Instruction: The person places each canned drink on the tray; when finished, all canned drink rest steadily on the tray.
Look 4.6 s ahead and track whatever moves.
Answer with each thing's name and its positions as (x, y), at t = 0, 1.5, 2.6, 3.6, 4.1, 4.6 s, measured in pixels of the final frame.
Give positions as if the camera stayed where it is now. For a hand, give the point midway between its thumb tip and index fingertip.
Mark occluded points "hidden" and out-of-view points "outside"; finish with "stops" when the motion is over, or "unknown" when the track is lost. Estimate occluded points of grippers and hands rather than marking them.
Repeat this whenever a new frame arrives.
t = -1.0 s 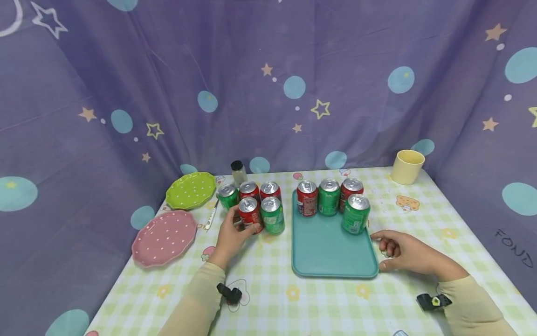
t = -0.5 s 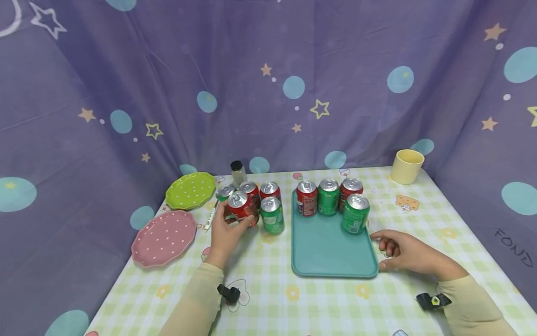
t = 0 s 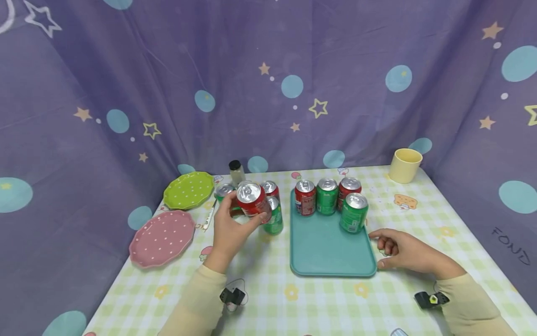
red cola can: (253, 202) (329, 212) stops
left hand: (250, 203) (322, 211) (303, 200) (264, 211) (265, 213) (261, 210)

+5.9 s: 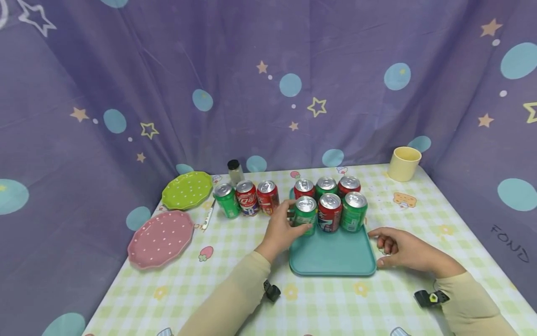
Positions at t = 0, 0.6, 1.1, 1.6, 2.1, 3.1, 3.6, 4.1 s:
green soda can: (227, 202) (227, 202) (227, 202) (227, 202) (227, 201) (228, 201) (225, 200) (210, 186)
left hand: (298, 212) (298, 212) (298, 212) (295, 206) (244, 179) (221, 191) (218, 192) (202, 178)

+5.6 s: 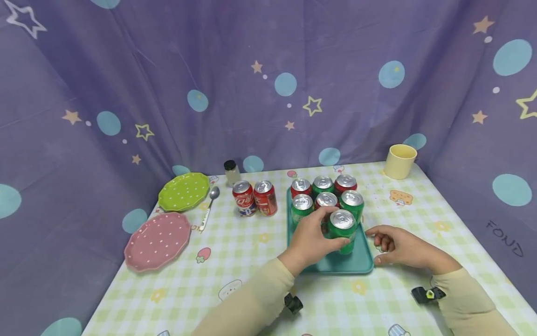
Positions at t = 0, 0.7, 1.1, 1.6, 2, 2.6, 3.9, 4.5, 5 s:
green soda can: (341, 231) (357, 231) stops
red cola can with blue print: (244, 198) (244, 198) (244, 198) (244, 198) (244, 198) (244, 198) (243, 197) (222, 184) (221, 174)
left hand: (338, 224) (353, 224) (353, 224) (345, 220) (311, 196) (231, 177) (237, 194) (216, 181) (214, 173)

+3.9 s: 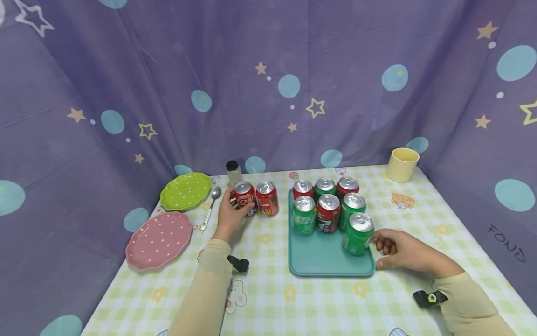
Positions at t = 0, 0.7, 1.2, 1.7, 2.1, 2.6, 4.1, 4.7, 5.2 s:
red cola can with blue print: (245, 198) (225, 184) (224, 174) (267, 192) (308, 215) (328, 233) (332, 235) stops
left hand: (239, 194) (218, 181) (217, 173) (262, 190) (304, 213) (323, 230) (325, 230) (295, 200) (251, 187)

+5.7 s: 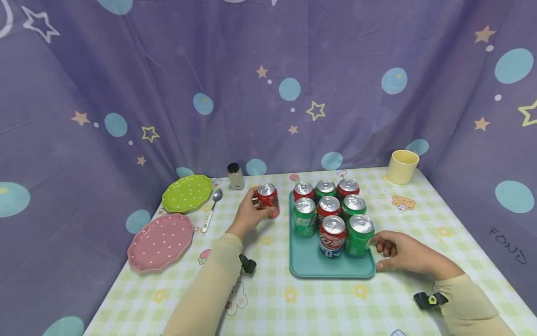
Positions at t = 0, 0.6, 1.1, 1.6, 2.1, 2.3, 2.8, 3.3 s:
red cola can: (268, 201) (264, 201) (263, 206) (282, 226) (300, 237) (304, 238) stops
left hand: (262, 197) (258, 199) (258, 205) (279, 224) (295, 234) (298, 235) stops

